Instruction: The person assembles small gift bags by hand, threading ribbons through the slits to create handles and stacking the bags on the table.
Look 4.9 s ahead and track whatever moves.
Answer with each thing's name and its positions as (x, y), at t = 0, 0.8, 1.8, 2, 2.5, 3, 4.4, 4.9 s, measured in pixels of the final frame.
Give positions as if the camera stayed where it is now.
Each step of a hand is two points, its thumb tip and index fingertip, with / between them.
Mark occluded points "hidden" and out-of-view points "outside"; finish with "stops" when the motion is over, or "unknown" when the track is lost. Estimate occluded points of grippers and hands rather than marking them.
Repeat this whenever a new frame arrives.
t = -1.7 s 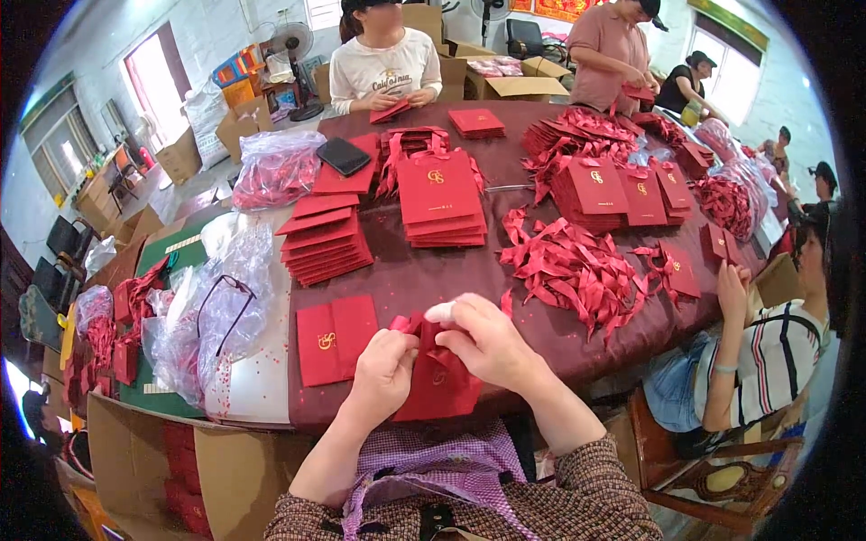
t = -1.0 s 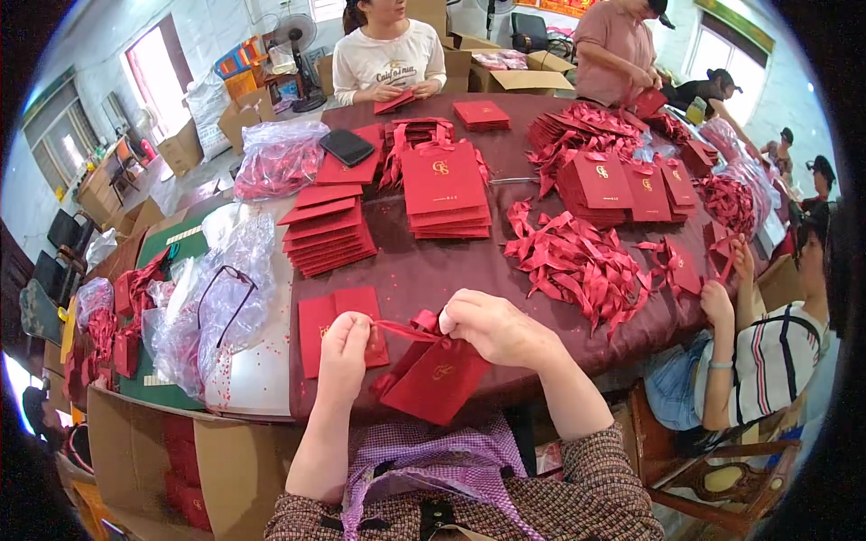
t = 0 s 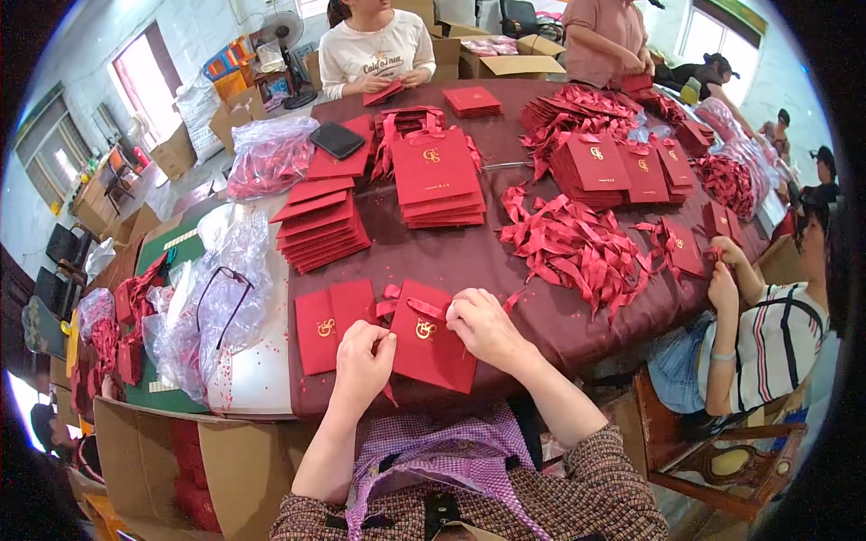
red paper gift bag: (433, 338) (423, 320) (435, 315) (433, 317) (437, 309) (435, 309) (444, 339) (446, 395)
red satin ribbon: (426, 310) (429, 318) (471, 275) (458, 299) (433, 296) (433, 288) (442, 352) (408, 360)
left hand: (390, 337)/(385, 339) (378, 323)/(375, 326) (385, 315)/(386, 321) (384, 318)/(385, 320) (391, 335)/(396, 319) (395, 336)/(400, 320) (408, 356)/(413, 349) (364, 330)/(374, 331)
right hand: (449, 327)/(455, 315) (458, 355)/(460, 336) (563, 254)/(549, 236) (516, 281)/(504, 277) (422, 344)/(427, 339) (422, 341)/(433, 340) (444, 336)/(439, 318) (466, 371)/(467, 371)

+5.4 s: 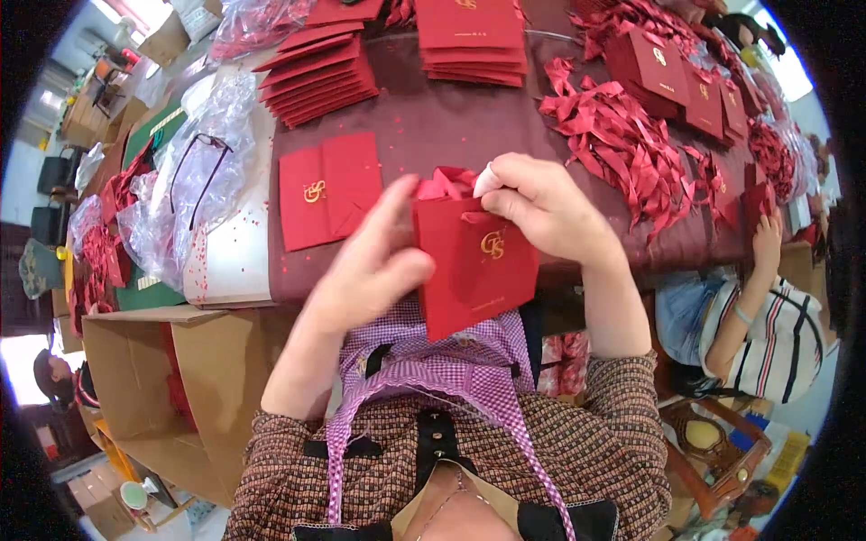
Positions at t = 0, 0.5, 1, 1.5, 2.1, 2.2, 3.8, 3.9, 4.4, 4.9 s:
red paper gift bag: (478, 264) (432, 231) (416, 45) outside (447, 3) (448, 2) (484, 20) stops
red paper gift bag: (330, 189) (330, 189) (330, 189) (330, 189) (330, 189) (330, 189) (411, 205) (410, 207) (415, 208) (423, 209)
red satin ribbon: (479, 219) (424, 173) (461, 126) outside hidden hidden hidden hidden hidden hidden
red satin ribbon: hidden hidden hidden hidden hidden hidden (519, 129) (486, 152) (478, 149) (528, 135)
left hand: (415, 248)/(402, 180) (397, 210)/(381, 163) (319, 137)/(336, 121) (285, 155)/(281, 146) (304, 173)/(278, 177) (303, 175)/(278, 178) (394, 174)/(361, 163) (394, 171)/(361, 159) (386, 163)/(361, 154) (385, 156)/(367, 162)
right hand: (488, 200)/(487, 194) (508, 186)/(495, 148) (547, 112)/(521, 73) outside (498, 48)/(491, 18) (499, 43)/(495, 11) (502, 167)/(492, 157) (491, 185)/(494, 171) (486, 161)/(493, 155) (486, 161)/(489, 151)

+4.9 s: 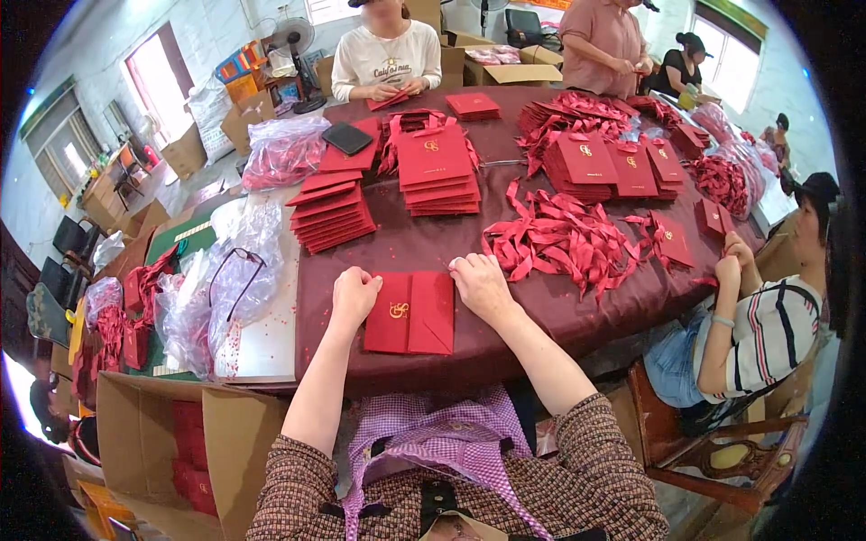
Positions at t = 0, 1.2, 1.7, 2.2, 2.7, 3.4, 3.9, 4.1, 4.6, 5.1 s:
red paper gift bag: (410, 312) (405, 300) (420, 305) (441, 305) (446, 309) (442, 324) (431, 296) (434, 298) (408, 297) (416, 290)
red satin ribbon: (483, 249) (472, 258) (477, 262) (484, 257) (423, 291) (431, 319) (420, 285) (445, 289) (422, 279) (451, 259)
left hand: (380, 279)/(367, 285) (388, 287)/(391, 273) (394, 291)/(396, 279) (400, 297)/(407, 284) (387, 302)/(392, 297) (386, 301)/(389, 306) (323, 275)/(329, 272) (362, 291)/(362, 285) (358, 298)/(357, 303) (362, 291)/(363, 296)
right hand: (455, 275)/(456, 266) (412, 294)/(415, 289) (414, 291)/(421, 290) (424, 295)/(433, 292) (427, 297)/(442, 291) (418, 297)/(414, 292) (422, 266)/(422, 264) (426, 263)/(424, 261) (463, 302)/(464, 278) (501, 265)/(484, 255)

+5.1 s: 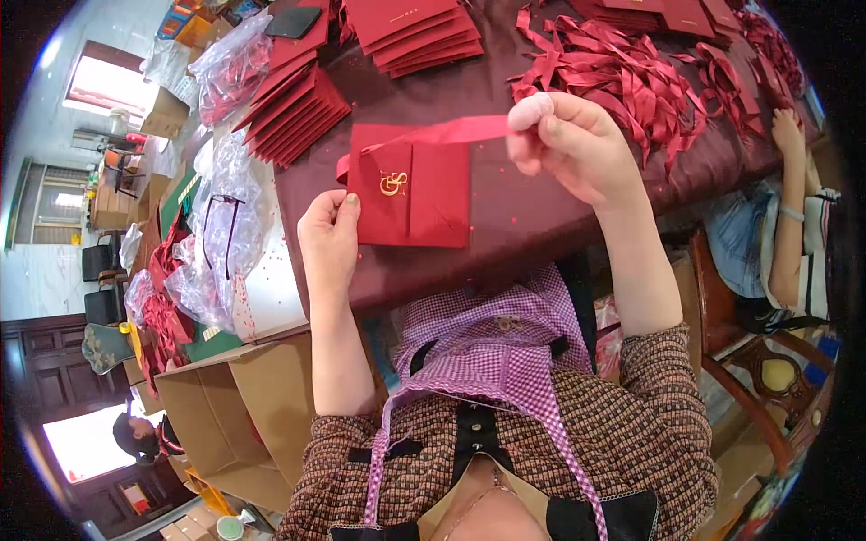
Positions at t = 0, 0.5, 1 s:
red satin ribbon: (447, 133) (400, 137) (398, 141)
left hand: (350, 196)/(354, 200) (365, 210)/(366, 193) (377, 223)/(376, 195)
right hand: (530, 130)/(499, 117) (465, 192)/(457, 185) (426, 218)/(425, 210)

